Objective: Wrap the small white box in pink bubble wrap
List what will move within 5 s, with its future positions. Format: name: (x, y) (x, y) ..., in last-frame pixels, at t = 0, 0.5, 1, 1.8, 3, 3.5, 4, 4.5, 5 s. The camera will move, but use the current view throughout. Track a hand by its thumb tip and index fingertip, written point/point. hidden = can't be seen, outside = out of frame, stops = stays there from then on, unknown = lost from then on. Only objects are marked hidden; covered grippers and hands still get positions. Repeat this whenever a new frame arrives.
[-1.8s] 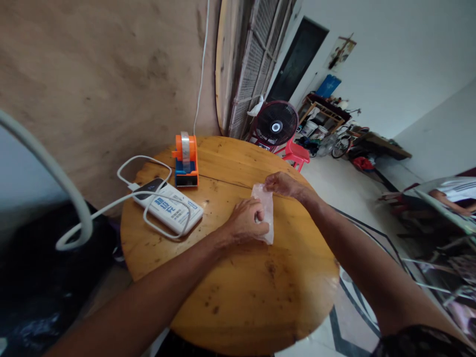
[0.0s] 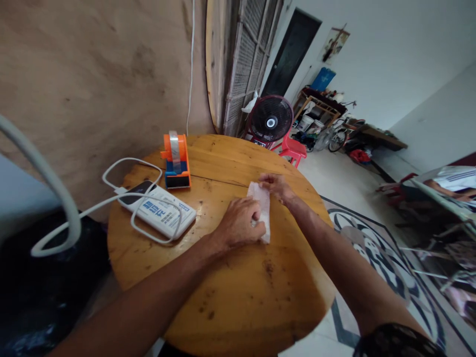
pink bubble wrap sheet: (262, 209) (258, 205) (262, 208) (259, 231) (261, 228) (259, 221) (258, 224) (258, 230) (259, 231)
left hand: (258, 223)/(256, 220) (260, 223)/(256, 222) (259, 223)/(254, 224) (253, 223)/(257, 218) (256, 234)/(262, 217) (260, 218)/(257, 213) (261, 226)/(255, 220) (265, 231)/(266, 214) (264, 230)/(267, 213)
right hand: (257, 183)/(259, 182) (255, 182)/(254, 181) (268, 187)/(268, 183) (271, 236)/(264, 229) (275, 231)/(272, 231) (268, 228)/(269, 214) (265, 229)/(266, 202) (265, 226)/(264, 203) (266, 222)/(266, 208)

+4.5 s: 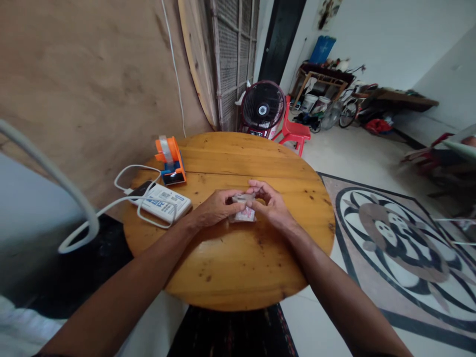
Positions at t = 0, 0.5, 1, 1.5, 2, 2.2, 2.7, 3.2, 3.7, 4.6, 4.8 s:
left hand: (247, 207)/(252, 195) (246, 206)/(252, 194) (245, 209)/(251, 197) (244, 205)/(249, 202) (241, 206)/(247, 199) (238, 210)/(246, 198) (239, 208)/(246, 199) (238, 208)/(244, 198) (239, 202)/(244, 190) (242, 217)/(241, 186) (238, 223)/(237, 189)
right hand: (246, 203)/(248, 184) (248, 200)/(248, 188) (251, 194)/(248, 194) (246, 200)/(241, 201) (247, 206)/(238, 205) (248, 208)/(239, 206) (249, 207)/(238, 207) (256, 208)/(251, 189) (243, 215)/(248, 189) (249, 221)/(252, 186) (252, 221)/(254, 187)

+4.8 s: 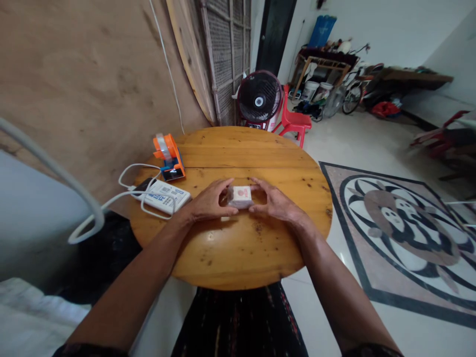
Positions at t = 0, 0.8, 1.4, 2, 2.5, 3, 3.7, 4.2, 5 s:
left hand: (236, 212)/(234, 180) (226, 205)/(235, 187) (227, 203)/(233, 184) (226, 204)/(236, 191) (230, 203)/(236, 189) (233, 209)/(233, 178) (227, 206)/(233, 179) (228, 202)/(234, 199) (240, 187)/(238, 176)
right hand: (250, 210)/(250, 178) (254, 205)/(249, 191) (249, 207)/(250, 179) (244, 212)/(244, 183) (244, 206)/(243, 183) (242, 209)/(246, 177) (247, 208)/(245, 181) (251, 203)/(244, 199) (246, 180)/(242, 172)

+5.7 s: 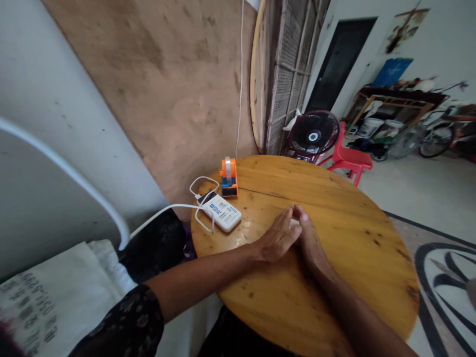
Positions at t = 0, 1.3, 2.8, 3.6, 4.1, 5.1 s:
pink bubble wrap sheet: (295, 225) (292, 234) (293, 235) (292, 232) (293, 234) (292, 230)
small white box with red logo: (295, 224) (293, 233) stops
left hand: (302, 228)/(296, 209) (280, 242)/(287, 218) (291, 239)/(293, 222) (286, 239)/(289, 219) stops
right hand: (303, 217)/(294, 207) (297, 247)/(297, 216) (298, 226)/(293, 232) (296, 242)/(295, 217) (296, 233)/(296, 223) (292, 244)/(295, 214)

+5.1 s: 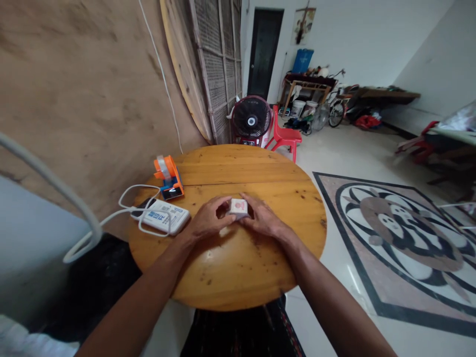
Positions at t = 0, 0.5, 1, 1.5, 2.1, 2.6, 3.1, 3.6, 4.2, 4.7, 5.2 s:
pink bubble wrap sheet: (238, 208) (237, 209) (238, 210) (239, 213) (243, 211) (236, 208) (238, 201) (237, 200) (238, 200) (244, 198) (239, 201)
small white box with red logo: (239, 207) (238, 208) (238, 209) (240, 218) (239, 218) hidden hidden hidden (232, 211) stops
left hand: (234, 216)/(233, 198) (227, 218)/(232, 194) (233, 215)/(232, 195) (239, 220)/(233, 193) (236, 213)/(231, 188) (230, 204)/(235, 188) (231, 203)/(237, 200) (234, 206)/(236, 191) (234, 205)/(237, 197) (236, 211)/(231, 197) (213, 198)/(208, 205)
right hand: (241, 220)/(239, 193) (235, 210)/(236, 196) (243, 200)/(240, 204) (245, 202)/(243, 207) (254, 187)/(254, 191) (243, 159)/(245, 164) (242, 164)/(246, 167) (239, 162)/(246, 170) (251, 175)/(251, 181) (264, 183)/(265, 190) (271, 186)/(268, 192)

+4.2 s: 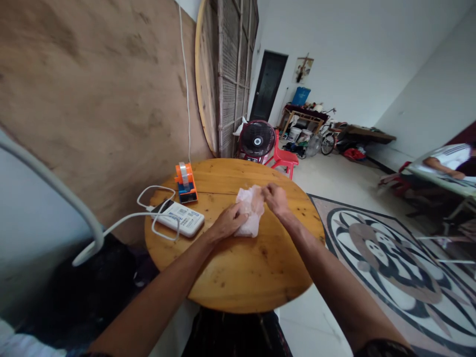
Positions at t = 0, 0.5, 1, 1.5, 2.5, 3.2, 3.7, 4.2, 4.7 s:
pink bubble wrap sheet: (250, 210) (255, 209) (249, 212) (252, 215) (248, 220) (248, 219) (247, 218) (248, 223) (245, 224)
small white box with red logo: (245, 220) (248, 222) (248, 222) (248, 222) (248, 222) (247, 221) (247, 221) (294, 215) (296, 214)
left hand: (248, 215)/(248, 208) (249, 220)/(245, 207) (229, 206)/(223, 212) (235, 210)/(233, 210) (233, 208)/(236, 209) unknown
right hand: (263, 190)/(262, 195) (273, 197)/(272, 204) (278, 201)/(275, 206) (278, 203)/(274, 205) (281, 200)/(278, 198) (282, 200)/(277, 199) (252, 231)/(241, 216) (294, 219)/(295, 207) (256, 223)/(246, 214)

